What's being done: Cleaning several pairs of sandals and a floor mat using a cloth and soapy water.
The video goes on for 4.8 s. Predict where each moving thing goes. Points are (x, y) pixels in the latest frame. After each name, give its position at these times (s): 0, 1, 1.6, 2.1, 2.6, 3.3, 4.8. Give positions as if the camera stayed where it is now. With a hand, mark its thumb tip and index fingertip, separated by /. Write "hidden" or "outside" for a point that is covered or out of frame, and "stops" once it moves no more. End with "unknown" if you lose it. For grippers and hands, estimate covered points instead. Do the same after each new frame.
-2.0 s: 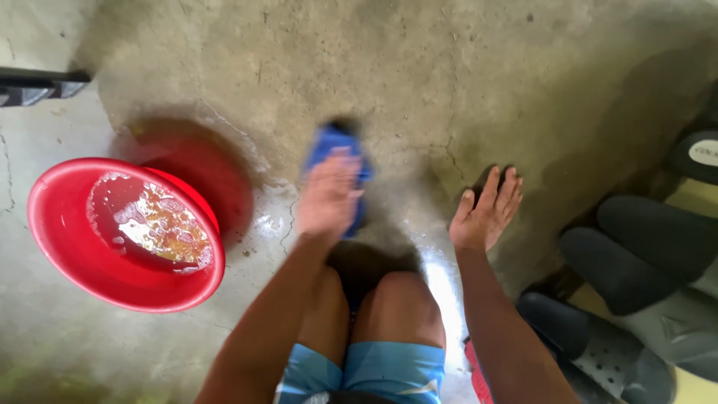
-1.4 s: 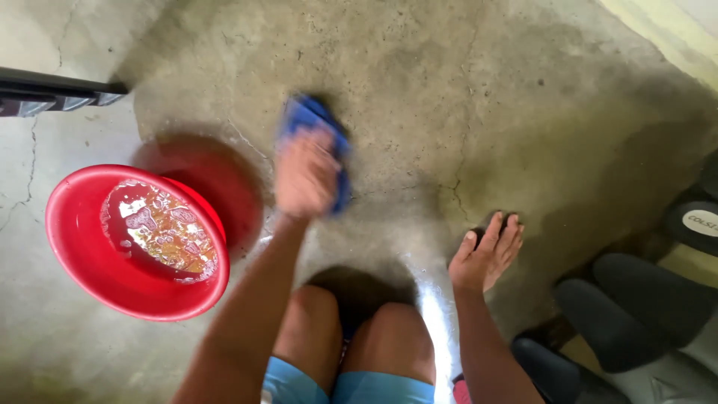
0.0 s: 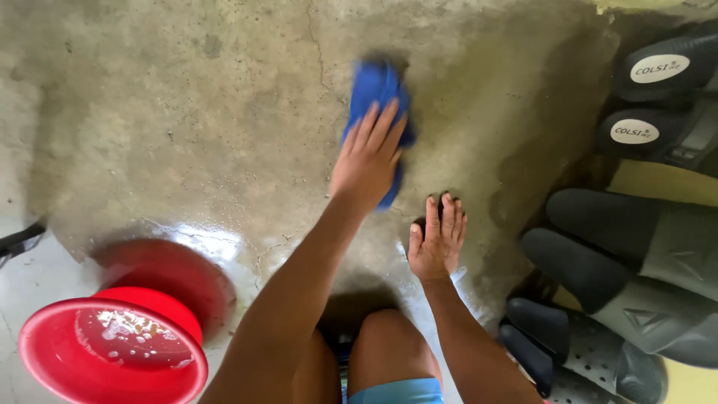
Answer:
blue cleaning cloth: (378, 121) (470, 55) (277, 47) (297, 210) (227, 76) (131, 175) (265, 290)
left hand: (377, 144)/(381, 107) (486, 69)/(488, 26) (311, 53)/(287, 23) (327, 222)/(324, 191) (219, 53)/(221, 52) (157, 162)/(122, 145) (316, 279)/(291, 251)
right hand: (413, 224)/(431, 199) (412, 226)/(428, 200) (414, 225)/(431, 201) (414, 227)/(432, 203) (407, 230)/(428, 203) (407, 226)/(429, 198) (408, 249)/(422, 219)

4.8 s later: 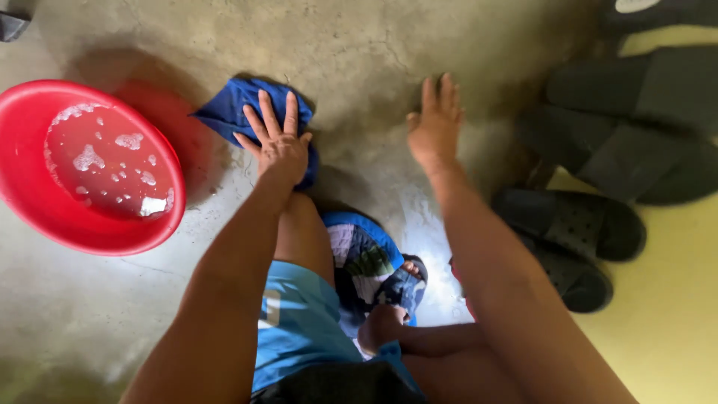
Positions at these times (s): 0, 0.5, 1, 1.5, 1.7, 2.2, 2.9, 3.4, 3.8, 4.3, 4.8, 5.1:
blue cleaning cloth: (260, 123) (262, 127) (257, 213) (214, 251) (216, 254) (211, 265) (216, 249) (230, 241) (236, 238) stops
oval patchwork floor mat: (357, 269) (357, 269) (334, 300) (329, 319) (333, 308) (319, 239) (318, 189) (295, 243) (315, 176) (327, 119) (338, 71) (349, 55)
left hand: (313, 133)/(293, 92) (313, 136)/(293, 94) (287, 224)/(285, 195) (247, 253)/(243, 228) (247, 256)/(244, 230) (249, 261)/(243, 236) (261, 253)/(250, 220) (264, 239)/(263, 211) (267, 235)/(275, 203) (319, 231)/(311, 190) (333, 198)/(324, 159) (333, 196)/(321, 152)
right hand: (410, 116)/(429, 79) (368, 212)/(373, 197) (346, 263)/(342, 253) (343, 289)/(353, 281) (345, 264)/(358, 258) (360, 245)/(377, 231) (344, 232)/(361, 194) (389, 295)/(405, 259) (331, 265)/(329, 224) (356, 197)/(358, 158) (338, 152)/(350, 118) (331, 142)/(344, 95)

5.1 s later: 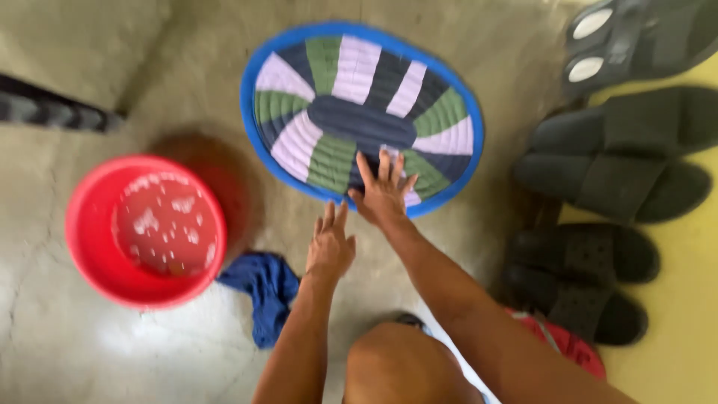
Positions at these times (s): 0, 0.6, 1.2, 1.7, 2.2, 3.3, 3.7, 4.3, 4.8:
blue cleaning cloth: (264, 292) (264, 292) (264, 292) (264, 292) (276, 277) (327, 207) (311, 210) (331, 195) (338, 193)
red plastic basin: (147, 231) (147, 231) (147, 231) (147, 231) (147, 231) (157, 232) (207, 239) (316, 199) (339, 189)
oval patchwork floor mat: (361, 120) (372, 59) (379, 38) (379, 36) (366, 84) stops
left hand: (353, 238)/(341, 199) (380, 203)/(371, 164) (385, 181)/(371, 143) (338, 228)/(312, 193) (321, 256)/(291, 241) (213, 269)/(209, 263) (253, 286)/(243, 280) (325, 261)/(317, 250) (337, 250)/(329, 240)
right hand: (349, 192)/(359, 153) (364, 134)/(373, 95) (372, 113)/(387, 75) (375, 108)/(389, 71) (349, 178)/(347, 151) (339, 207)/(335, 185) (340, 195)/(325, 183) (345, 187)/(348, 190) (337, 214)/(337, 196)

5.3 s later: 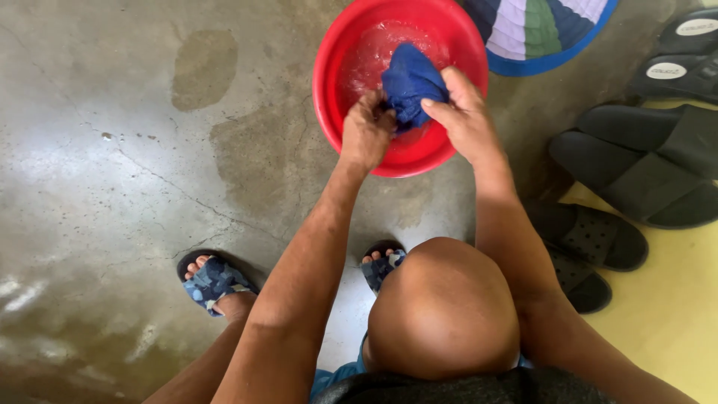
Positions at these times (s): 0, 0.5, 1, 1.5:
blue cleaning cloth: (413, 85) (399, 85) (446, 75) (499, 71)
left hand: (388, 113)/(380, 85) (383, 104)/(385, 97) (412, 95)/(398, 79) (424, 93)/(424, 52)
right hand: (424, 104)/(432, 93) (388, 109)/(384, 94) (469, 69)/(463, 45) (542, 60)/(563, 43)

